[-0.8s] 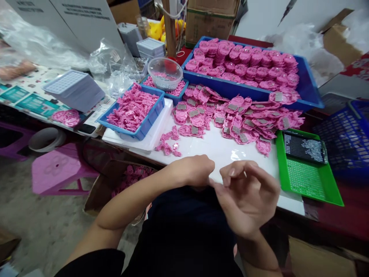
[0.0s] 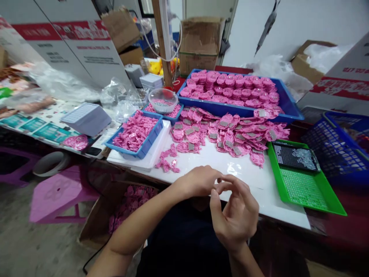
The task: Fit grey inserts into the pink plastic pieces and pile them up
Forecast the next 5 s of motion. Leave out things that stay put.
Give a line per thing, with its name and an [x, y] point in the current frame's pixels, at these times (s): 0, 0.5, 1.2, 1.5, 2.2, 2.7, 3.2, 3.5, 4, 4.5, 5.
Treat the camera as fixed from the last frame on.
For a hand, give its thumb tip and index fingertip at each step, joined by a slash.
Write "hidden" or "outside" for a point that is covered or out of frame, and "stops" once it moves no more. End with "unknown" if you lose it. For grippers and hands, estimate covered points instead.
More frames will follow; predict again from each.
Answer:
pink plastic shell with grey insert: hidden hidden hidden [203, 139] [197, 147] [200, 156] [204, 190] [204, 178] [200, 168] [192, 157] [198, 158]
left hand: [218, 186]/[217, 187] [223, 175]/[224, 173] [219, 163]/[215, 168] [204, 150]/[207, 155] [194, 148]/[182, 139] [195, 151]/[195, 152] [212, 187]/[214, 186] [211, 172]/[210, 174] [206, 160]/[204, 159] [191, 152]/[182, 151] [203, 157]/[195, 152]
right hand: [214, 191]/[231, 177] [198, 149]/[191, 143] [199, 139]/[197, 133] [199, 136]/[199, 134] [203, 150]/[200, 145] [212, 162]/[203, 155] [194, 151]/[191, 153] [197, 152]/[195, 153] [204, 148]/[202, 149] [203, 146]/[203, 150] [205, 144]/[204, 148]

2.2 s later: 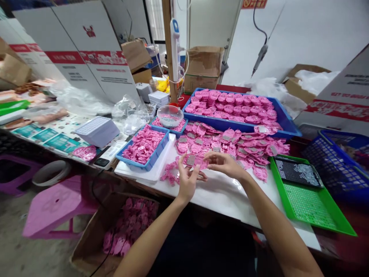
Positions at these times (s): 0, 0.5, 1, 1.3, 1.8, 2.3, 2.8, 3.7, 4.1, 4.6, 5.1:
pink plastic shell with grey insert: [201, 163] [204, 172] [209, 207] [208, 194] [204, 184] [197, 172] [203, 174] [206, 182] [206, 184] [205, 188] [205, 187]
left hand: [199, 164]/[187, 155] [200, 167]/[200, 168] [217, 204]/[218, 203] [215, 188]/[214, 191] [210, 176]/[208, 174] [196, 168]/[187, 166] [207, 173]/[199, 167] [208, 173]/[208, 174] [208, 172]/[208, 176] [211, 176]/[213, 179] [210, 176]/[209, 180]
right hand: [208, 166]/[204, 161] [216, 178]/[207, 171] [198, 166]/[194, 168] [200, 167]/[198, 168] [208, 165]/[207, 165] [207, 162]/[207, 166] [209, 160]/[208, 164] [208, 169]/[207, 170] [206, 169]/[206, 171] [208, 173]/[208, 174] [207, 174]/[210, 176]

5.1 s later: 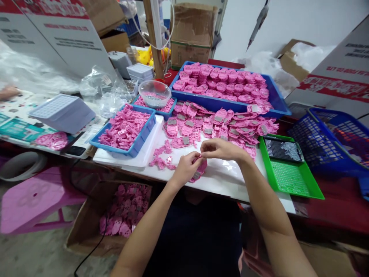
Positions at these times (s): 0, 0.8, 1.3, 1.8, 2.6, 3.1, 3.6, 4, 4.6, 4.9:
pink plastic shell with grey insert: [199, 168] [199, 173] [198, 174] [197, 175] [197, 163] [199, 165] [202, 163] [202, 155] [200, 155] [209, 151]
small pink plastic clip: hidden hidden hidden [168, 158] [207, 145] [199, 152] [198, 151] hidden hidden hidden
right hand: [201, 156]/[204, 157] [205, 161]/[206, 160] [175, 167]/[175, 168] [170, 163]/[171, 163] [208, 147]/[207, 143] [199, 154]/[197, 150] [202, 155]/[198, 149] [205, 155]/[201, 152] [205, 155]/[200, 149] [211, 143]/[208, 142]

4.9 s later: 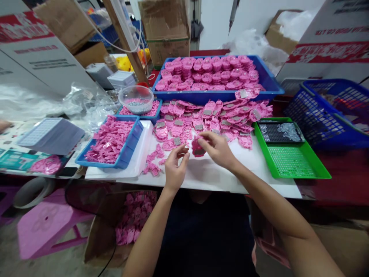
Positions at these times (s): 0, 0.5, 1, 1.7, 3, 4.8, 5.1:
pink plastic shell with grey insert: [198, 147] [225, 105] hidden hidden hidden hidden hidden
pink plastic shell with grey insert: [178, 126] [178, 126] [175, 124] [177, 152] [187, 158] [188, 167] [188, 161]
left hand: [187, 153]/[186, 144] [195, 156]/[197, 153] [190, 152]/[193, 150] [180, 148]/[180, 143] [190, 149]/[189, 146] [194, 155]/[195, 153] [193, 151]/[196, 154]
right hand: [199, 139]/[197, 138] [225, 101]/[225, 99] [177, 123]/[181, 109] [194, 161]/[202, 160] [193, 142]/[190, 144] [165, 152]/[163, 155] [189, 142]/[187, 141]

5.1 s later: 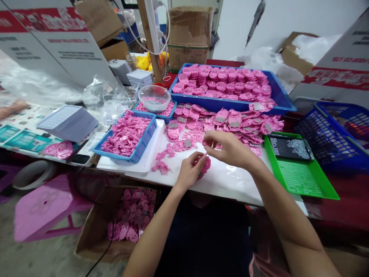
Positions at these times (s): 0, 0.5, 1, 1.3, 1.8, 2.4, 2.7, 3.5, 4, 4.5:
pink plastic shell with grey insert: [204, 165] [202, 165] [198, 164] [196, 162] [197, 162] [202, 164] [201, 165] [196, 162] [195, 161] [198, 164]
small pink plastic clip: [205, 143] [211, 152] [214, 151] [211, 152] hidden hidden hidden [212, 155] [205, 152] [197, 151]
left hand: [205, 156]/[206, 159] [204, 156]/[205, 157] [201, 155]/[199, 154] [197, 153]/[194, 151] [200, 154]/[197, 151] [204, 160]/[204, 158] [204, 160]/[204, 158] [198, 154]/[195, 150] [191, 152]/[193, 149] [194, 152]/[196, 152]
right hand: [204, 147]/[202, 146] [214, 157]/[212, 151] [214, 156]/[212, 150] [212, 154]/[209, 154] [211, 151]/[210, 153] [204, 152]/[203, 155] [204, 153]/[203, 157] [212, 158]/[211, 157] [205, 154]/[204, 151] [201, 156]/[194, 152]

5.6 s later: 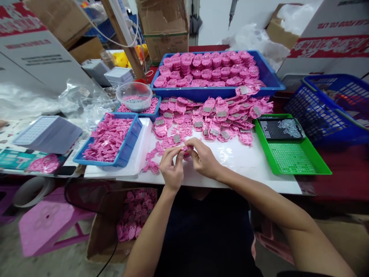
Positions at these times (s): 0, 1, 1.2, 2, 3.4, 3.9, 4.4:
pink plastic shell with grey insert: [186, 152] [192, 161] [192, 161] [230, 96] hidden hidden hidden
pink plastic shell with grey insert: [172, 142] [172, 142] [172, 142] [172, 142] [172, 137] [176, 151] [182, 148]
left hand: [182, 151]/[183, 149] [184, 149]/[180, 141] [185, 150]/[179, 143] [193, 152]/[195, 151] [175, 143]/[170, 139] [172, 145]/[175, 146] [183, 150]/[186, 143]
right hand: [188, 148]/[185, 150] [189, 149]/[187, 150] [189, 148]/[189, 152] [228, 89]/[229, 89] [180, 143]/[177, 135] [188, 139]/[184, 140] [192, 148]/[189, 148]

